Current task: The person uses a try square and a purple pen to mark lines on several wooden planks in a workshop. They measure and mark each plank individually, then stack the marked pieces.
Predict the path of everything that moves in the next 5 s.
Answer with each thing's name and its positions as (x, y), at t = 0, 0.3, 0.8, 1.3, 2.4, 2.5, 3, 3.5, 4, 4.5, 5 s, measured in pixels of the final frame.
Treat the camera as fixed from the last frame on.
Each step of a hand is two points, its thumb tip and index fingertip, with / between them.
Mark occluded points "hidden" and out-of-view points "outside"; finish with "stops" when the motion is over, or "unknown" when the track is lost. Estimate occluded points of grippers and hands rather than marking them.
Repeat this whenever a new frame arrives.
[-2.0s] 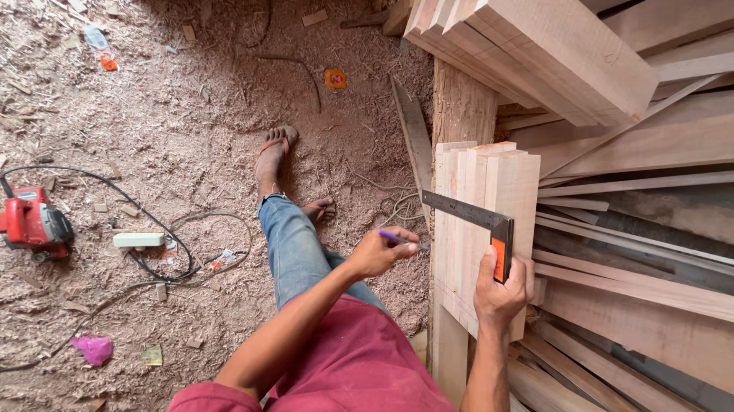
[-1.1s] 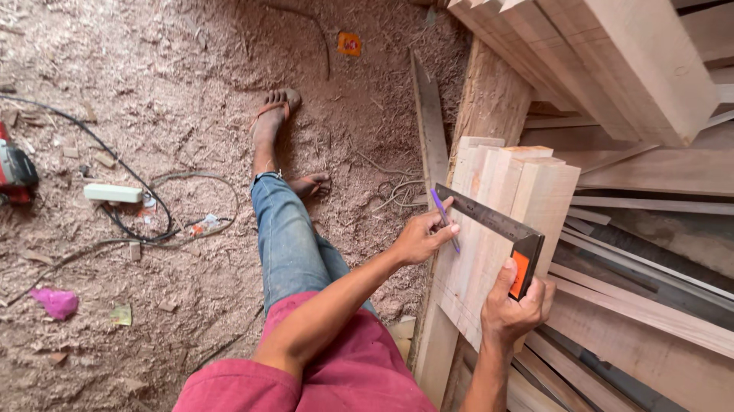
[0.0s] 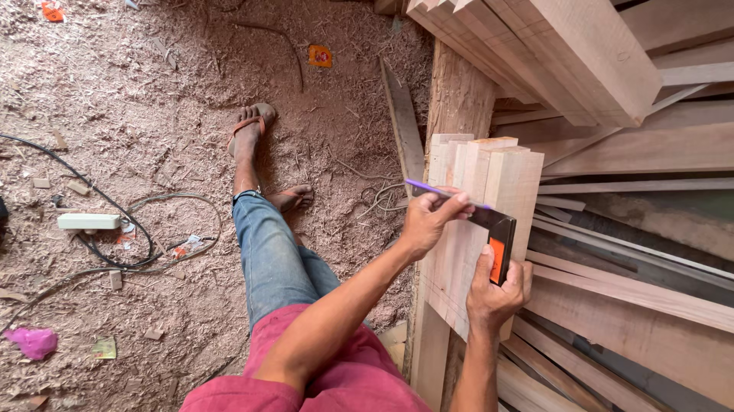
purple pen: (445, 193) (410, 186) (394, 182) (447, 194) (413, 214) (415, 213) (419, 207) (417, 204) (417, 206) (429, 196) (409, 180)
left hand: (461, 196)/(466, 195) (426, 185)/(431, 188) (408, 178)/(410, 182) (468, 197)/(455, 203) (432, 217)/(426, 215) (432, 216)/(428, 214) (435, 211)/(430, 218) (433, 208)/(429, 218) (433, 209)/(430, 219) (446, 200)/(450, 203) (425, 178)/(430, 184)

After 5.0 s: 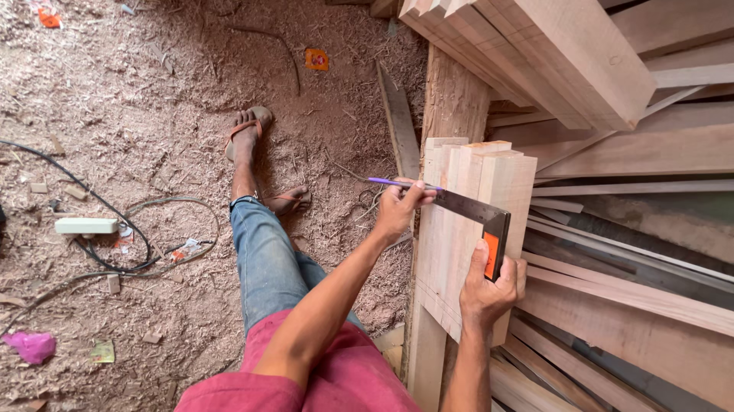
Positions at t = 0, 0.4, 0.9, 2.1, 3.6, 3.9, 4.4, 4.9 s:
try square with orange label: (482, 213) (482, 213) (482, 214) (483, 189) stops
purple pen: (404, 184) (391, 180) (447, 202) (390, 198) stops
left hand: (419, 182)/(425, 187) (404, 176)/(408, 180) (463, 198)/(450, 201) (407, 202)/(403, 211) stops
right hand: (481, 243)/(489, 256) (481, 242)/(489, 256) (482, 242)/(490, 258) (484, 221)/(494, 230) (486, 219)/(493, 232) (487, 222)/(493, 240) (486, 220)/(495, 231) (485, 219)/(495, 231)

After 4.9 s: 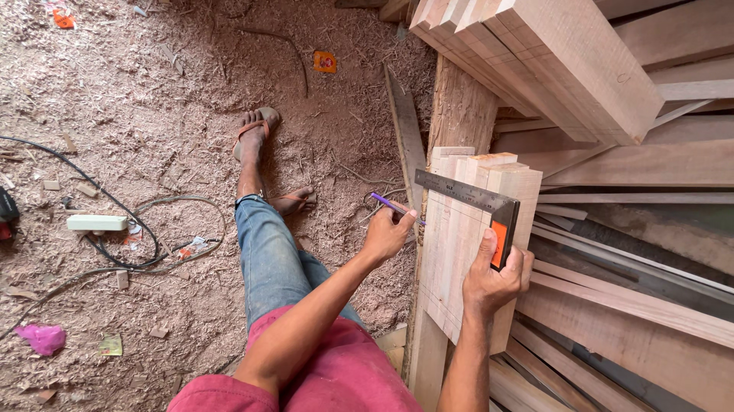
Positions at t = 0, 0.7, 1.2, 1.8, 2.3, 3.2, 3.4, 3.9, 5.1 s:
try square with orange label: (489, 200) (492, 203) (489, 202) (494, 203) (486, 232) (406, 240) (430, 214) (409, 338) (431, 406)
purple pen: (396, 207) (432, 176) (398, 171) (445, 190) (342, 216) (359, 174) (364, 194) (378, 304) (384, 408)
left hand: (413, 212)/(409, 220) (452, 177)/(456, 181) (414, 168)/(415, 173) (470, 191)/(463, 189) (372, 228)/(365, 234) (395, 202)/(400, 203) (384, 227)/(387, 220) (370, 334)/(361, 328) outside/(421, 385)
right hand: (489, 231)/(499, 243) (488, 231)/(498, 241) (486, 232)/(496, 242) (488, 231)/(497, 244) (485, 268)/(493, 275) (360, 244)/(371, 232) (377, 251)/(390, 236) (362, 334)/(381, 308) (385, 381)/(372, 385)

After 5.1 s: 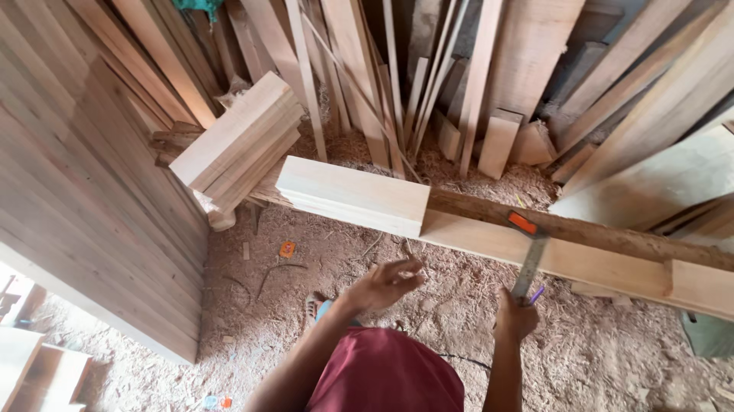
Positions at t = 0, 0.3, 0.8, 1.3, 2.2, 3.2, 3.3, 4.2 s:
try square with orange label: (534, 250) (540, 248) (533, 249) (533, 240) (524, 232) stops
purple pen: (536, 296) (524, 284) (488, 266) (453, 265) (388, 206) (345, 199) (337, 195) (382, 216)
pair of short pale wooden planks: (354, 192) (354, 192) (354, 192) (356, 190) (354, 194) (313, 199) (308, 198) (210, 103)
left hand: (421, 277)/(422, 271) (378, 279)/(383, 267) (336, 196)/(337, 184) (340, 214)/(357, 165) (344, 214)/(362, 166) (289, 183)/(321, 199) (283, 182)/(318, 197) (224, 129)/(208, 77)
right hand: (502, 287)/(508, 300) (502, 276)/(512, 283) (475, 248)/(472, 254) (455, 234)/(464, 230) (378, 190)/(380, 185) (328, 175)/(329, 171) (322, 169)/(321, 164) (369, 191)/(372, 184)

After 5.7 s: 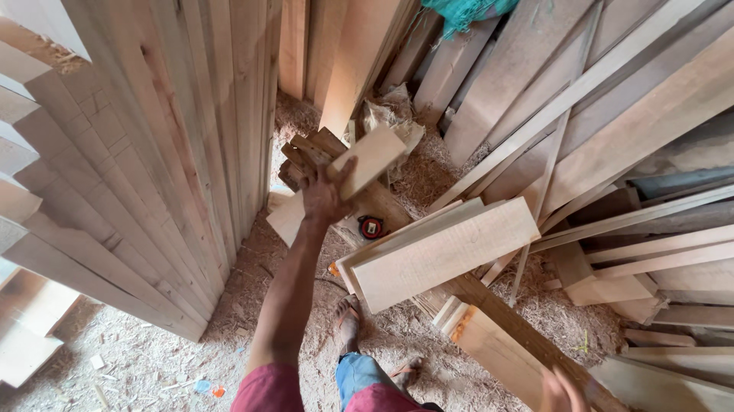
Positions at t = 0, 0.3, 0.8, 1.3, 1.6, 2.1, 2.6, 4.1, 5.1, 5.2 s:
purple pen: hidden (407, 244) (451, 266) (511, 297) (573, 366) (432, 325) (471, 349) outside outside outside
pair of short pale wooden planks: (338, 183) (335, 181) (337, 179) (347, 195) (369, 218) (370, 219) (371, 219) hidden hidden hidden
pair of short pale wooden planks: (510, 360) (510, 360) (510, 360) (510, 360) (510, 360) (510, 360) (510, 360) (512, 370) (518, 371) (517, 380)
red and black tape measure: (370, 228) (370, 228) (421, 247) (486, 272) (523, 336) (440, 299) hidden (340, 267) stops
left hand: (358, 204)/(353, 158) (358, 202)/(350, 154) (367, 193)/(350, 152) (363, 206)/(366, 167) (383, 226)/(377, 193) (378, 232)/(375, 195) (379, 229)/(374, 192) (507, 393)/(559, 368) (516, 404)/(571, 387) outside/(560, 377)
right hand: (537, 383)/(545, 367) (400, 226)/(396, 213) (356, 229)/(352, 195) (469, 285)/(486, 256) (547, 345)/(562, 330) (431, 297)/(440, 294) (448, 332)/(478, 317) outside outside outside

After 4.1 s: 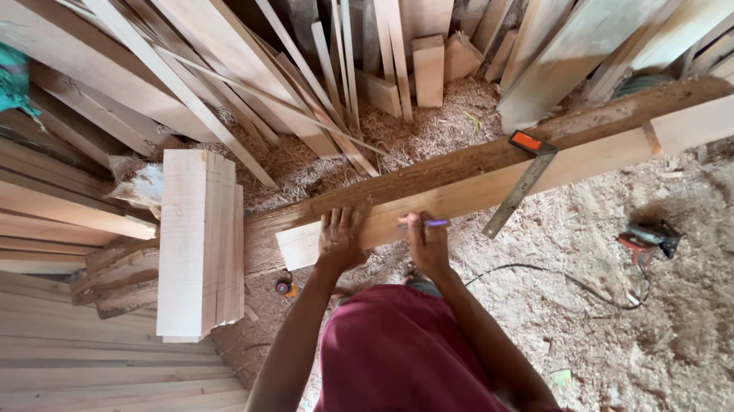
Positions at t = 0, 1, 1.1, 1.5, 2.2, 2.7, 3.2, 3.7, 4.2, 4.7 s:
purple pen: (427, 223) (455, 253) (464, 258) (418, 258) (411, 249) (416, 250) (436, 262) (432, 255) (461, 238) (410, 230)
pair of short pale wooden planks: (365, 229) (362, 226) (363, 234) (340, 253) (261, 280) (110, 281) (179, 235) (142, 226) hidden hidden
left hand: (371, 249)/(366, 197) (381, 248)/(389, 196) (381, 258)/(378, 199) (320, 251)/(329, 249) (253, 306)/(250, 266) (151, 271)/(80, 242) (175, 237)/(164, 227) (160, 249)/(159, 244) (373, 249)/(362, 198) (367, 245)/(362, 199)
right hand: (410, 215)/(401, 217) (441, 232)/(436, 222) (453, 238)/(445, 227) (388, 240)/(382, 235) (374, 239)/(365, 235) (390, 241)/(389, 232) (402, 240)/(403, 232) (407, 240)/(411, 234) (441, 228)/(441, 220) (389, 219)/(389, 208)

